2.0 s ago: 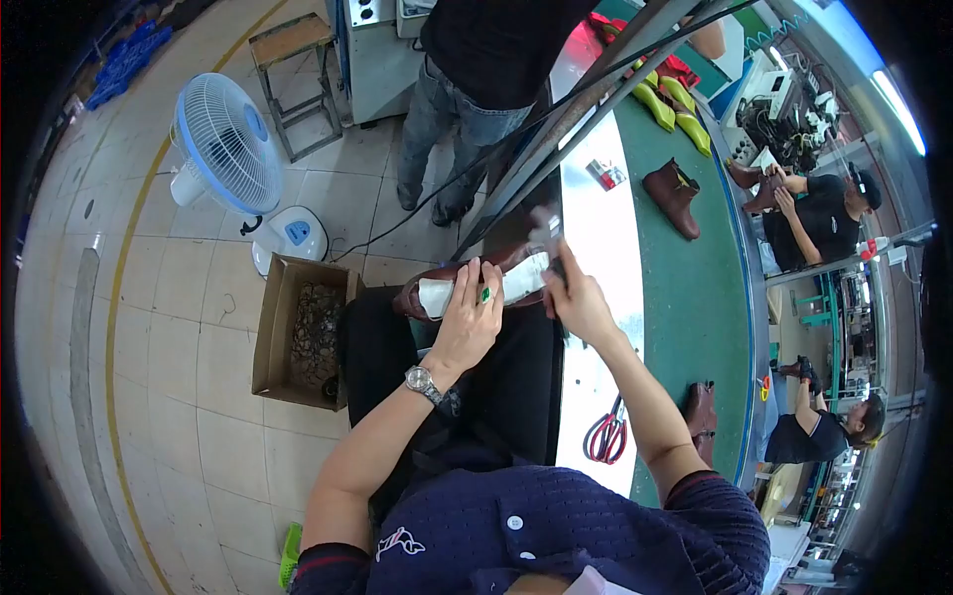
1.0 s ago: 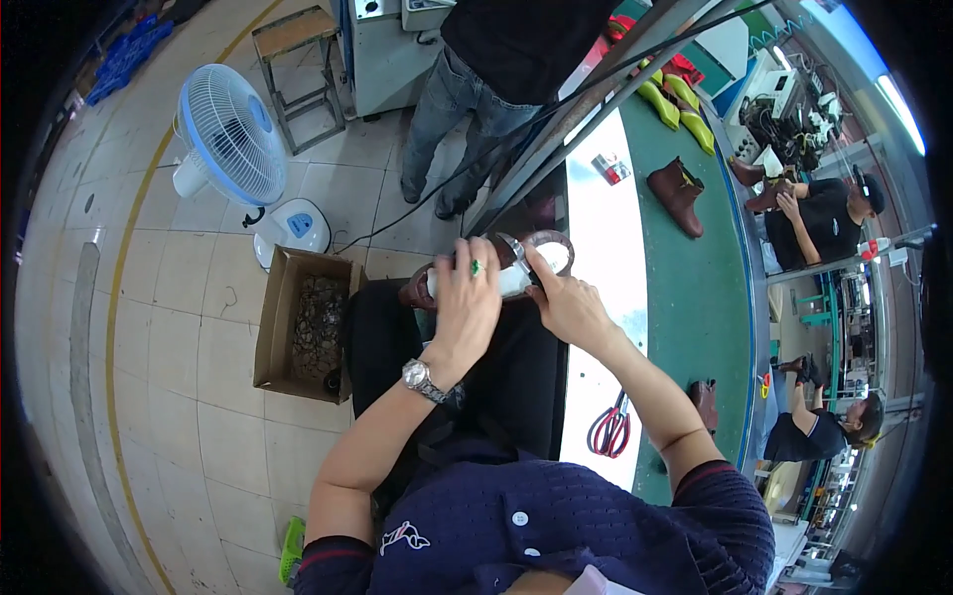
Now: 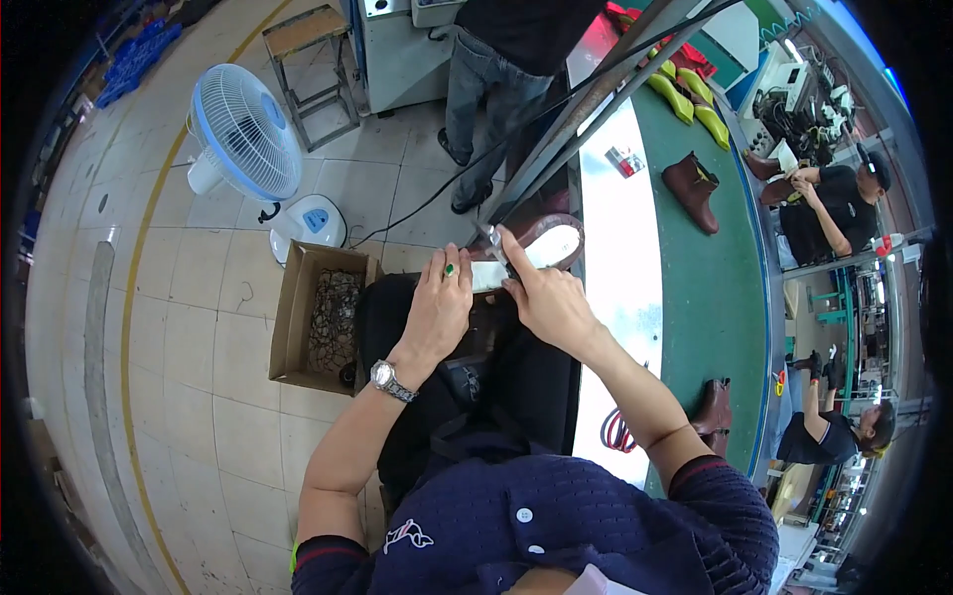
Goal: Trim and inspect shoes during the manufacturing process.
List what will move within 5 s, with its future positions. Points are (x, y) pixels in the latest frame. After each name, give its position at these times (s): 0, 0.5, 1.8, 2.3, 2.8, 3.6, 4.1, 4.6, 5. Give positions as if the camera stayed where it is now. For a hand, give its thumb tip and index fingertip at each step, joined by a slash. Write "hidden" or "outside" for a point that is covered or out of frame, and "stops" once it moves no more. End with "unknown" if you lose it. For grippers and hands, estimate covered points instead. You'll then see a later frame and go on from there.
brown leather ankle boot: (503, 265) (505, 265) (457, 337) stops
green-handled lasting pliers: (511, 268) (509, 284) (488, 365) (431, 308) (448, 287) (454, 324) (487, 361) (452, 374) (451, 379)
left hand: (459, 296)/(461, 253) (462, 302)/(458, 244) (432, 344)/(438, 317) (449, 319)/(443, 293) (442, 321)/(434, 292) (454, 348)/(444, 307) (408, 353)/(448, 330) (442, 364)/(423, 327) (452, 382)/(443, 345)
right hand: (513, 286)/(511, 226) (506, 289)/(500, 237) (500, 382)/(463, 335) (469, 323)/(418, 272) (466, 291)/(421, 250) (479, 333)/(435, 297) (523, 364)/(448, 373) (499, 361)/(428, 356) (480, 373)/(417, 347)

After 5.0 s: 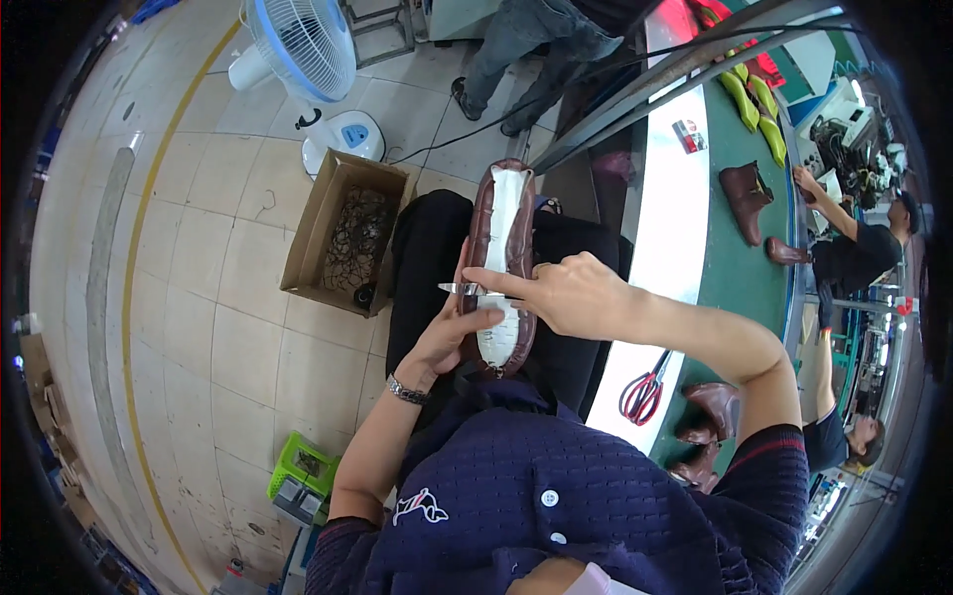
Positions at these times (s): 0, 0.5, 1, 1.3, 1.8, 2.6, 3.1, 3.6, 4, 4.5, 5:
brown leather ankle boot: (500, 268) (489, 260) (477, 268) (482, 194) (447, 228) (634, 304) (725, 332) stops
brown leather ankle boot: (744, 199) (744, 199) (744, 199) (744, 199) (744, 199) (744, 199) (744, 199) (747, 219) (740, 224) (682, 284) (537, 268)
green-handled lasting pliers: (509, 297) (503, 296) (627, 276) (655, 296) stops
left hand: (494, 308)/(486, 269) (469, 305)/(462, 273) (504, 255)/(494, 232) (517, 291)/(470, 157) (469, 293)/(418, 177) (530, 277)/(522, 212) (481, 264)/(477, 234) (494, 281)/(489, 254) (498, 297)/(497, 268) (616, 347)/(642, 239) (523, 348)/(513, 242)
right hand: (532, 301)/(473, 259) (515, 311)/(469, 259) (606, 288)/(633, 248) (643, 312)/(664, 291) (617, 273)/(631, 249) (642, 348)/(666, 320) (718, 294)/(722, 290) (737, 182)/(756, 187) (752, 217)/(753, 222) (770, 236)/(754, 237) (633, 213)/(622, 193)

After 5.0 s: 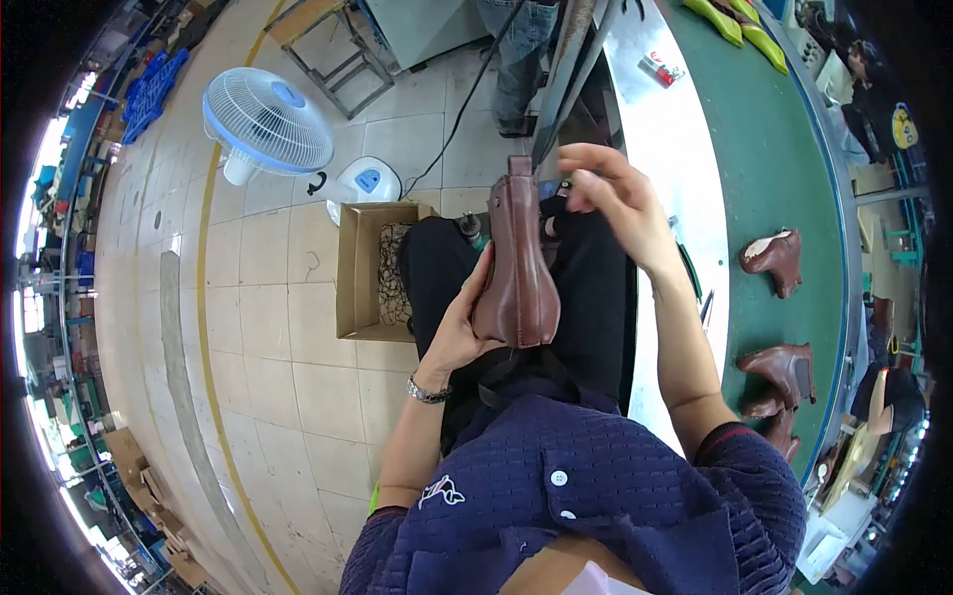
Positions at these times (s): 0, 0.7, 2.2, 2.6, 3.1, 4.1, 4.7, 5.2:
brown leather ankle boot: (517, 265) (496, 266) (501, 248) (445, 289) (490, 272) (483, 274) (492, 275) (496, 268)
green-handled lasting pliers: (686, 260) (686, 260) (686, 260) (674, 251) (585, 220) (521, 225) (512, 203) (475, 191)
thin black band: hidden hidden hidden (417, 242) (478, 228) (476, 232) (479, 231) (480, 223)
left hand: (519, 347)/(485, 247) (492, 336)/(468, 262) (498, 323)/(469, 258) (422, 264)/(442, 258) (456, 237)/(448, 220) (446, 208)/(441, 194) (445, 226)/(454, 198) (449, 213)/(449, 195)
right hand: (577, 180)/(564, 163) (586, 231)/(559, 212) (582, 205)/(574, 171) (668, 270)/(689, 249) (588, 216)/(578, 190) (520, 237)/(507, 196) (541, 223)/(511, 181) (490, 201)/(457, 147)

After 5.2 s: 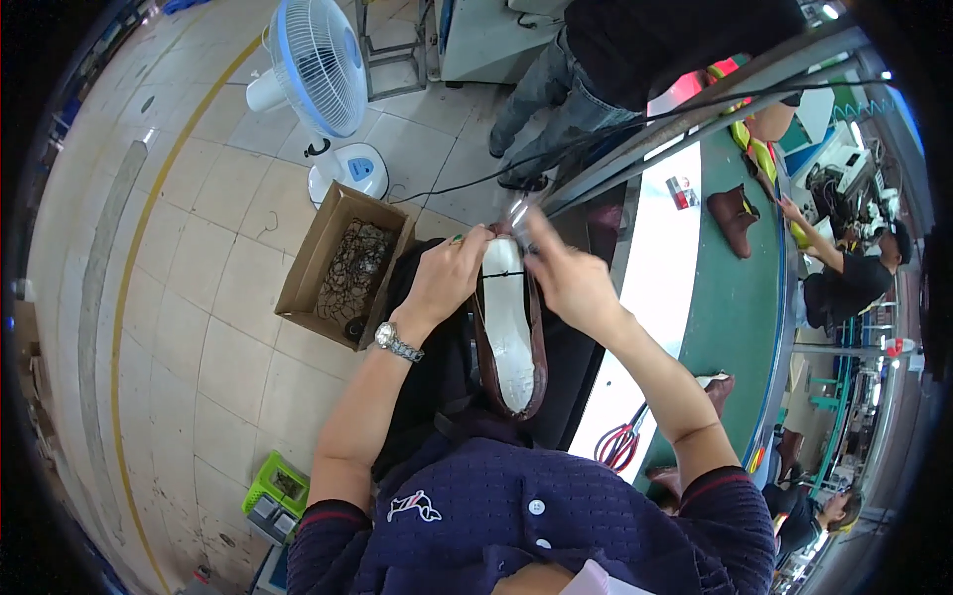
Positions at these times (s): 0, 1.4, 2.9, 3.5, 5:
brown leather ankle boot: (509, 321) (501, 333) (504, 331) (504, 331) (568, 284)
green-handled lasting pliers: (530, 250) (636, 370) (636, 370) (640, 358) (616, 327)
thin black band: (503, 274) (495, 287) (434, 267) hidden hidden
left hand: (478, 253)/(486, 236) (488, 258)/(473, 217) (441, 262)/(438, 249) (469, 328)/(435, 334) (548, 308)/(576, 260)
right hand: (532, 262)/(531, 204) (614, 453)/(616, 448) (628, 433)/(634, 436) (635, 341)/(659, 337) (601, 332)/(605, 288)

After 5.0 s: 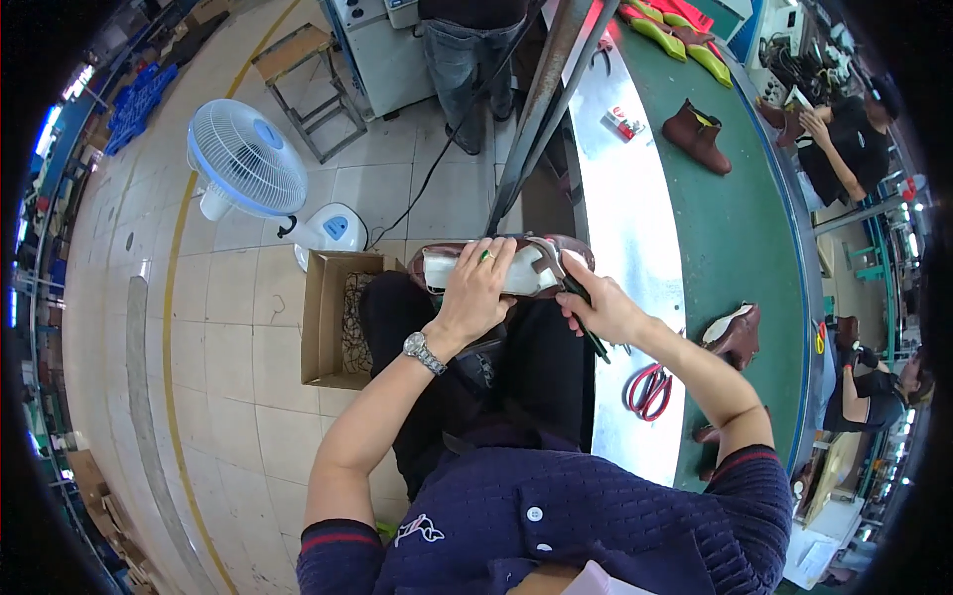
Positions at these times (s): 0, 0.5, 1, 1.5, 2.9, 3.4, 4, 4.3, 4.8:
brown leather ankle boot: (503, 268) (496, 257) (497, 255) (496, 252) (495, 258) (490, 259) (483, 252) stops
green-handled lasting pliers: (570, 292) (552, 249) (544, 241) (616, 204) (535, 282) (529, 245) (503, 255) (495, 261) (486, 246)
left hand: (507, 296)/(509, 240) (515, 284)/(512, 235) (518, 281)/(510, 230) (539, 277)/(536, 219) (479, 238)/(477, 215) (482, 279)/(483, 234) (486, 278)/(475, 237) (454, 266)/(451, 232) (459, 284)/(452, 241)
right hand: (564, 302)/(554, 254) (552, 261)/(539, 214) (552, 257)/(543, 215) (608, 216)/(630, 155) (525, 286)/(517, 256) (535, 259)/(528, 209) (516, 260)/(512, 210) (500, 271)/(496, 217) (484, 263)/(488, 205)

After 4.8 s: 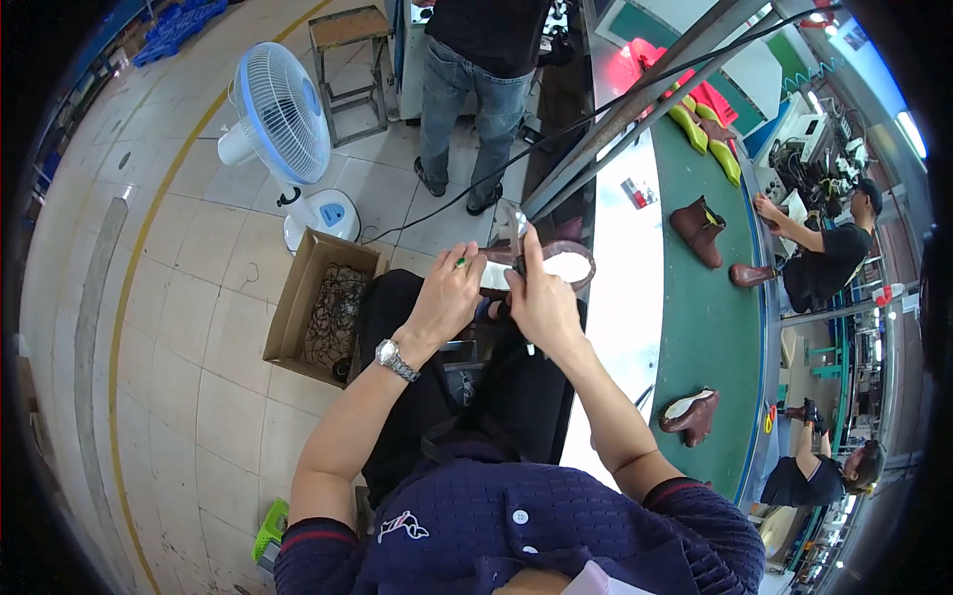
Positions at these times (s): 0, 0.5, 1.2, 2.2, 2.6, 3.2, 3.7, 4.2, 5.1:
brown leather ankle boot: (514, 271) (515, 275) (432, 331) (455, 341) (453, 339) (450, 339) (451, 340) stops
green-handled lasting pliers: (521, 268) (533, 283) (505, 354) (456, 297) (464, 280) (466, 301) (461, 322) (457, 334) (458, 382)
left hand: (473, 298)/(482, 256) (470, 299)/(478, 254) (394, 328)/(392, 321) (449, 316)/(446, 293) (449, 312)/(443, 286) (451, 321)/(442, 290) (452, 344)/(444, 300) (449, 354)/(436, 320) (464, 399)/(448, 355)
right hand: (508, 284)/(527, 232) (526, 279)/(528, 238) (507, 375)/(495, 323) (485, 326)/(441, 269) (476, 297)/(445, 253) (473, 314)/(446, 267) (476, 344)/(447, 298) (475, 354)/(438, 306) (486, 390)/(434, 350)

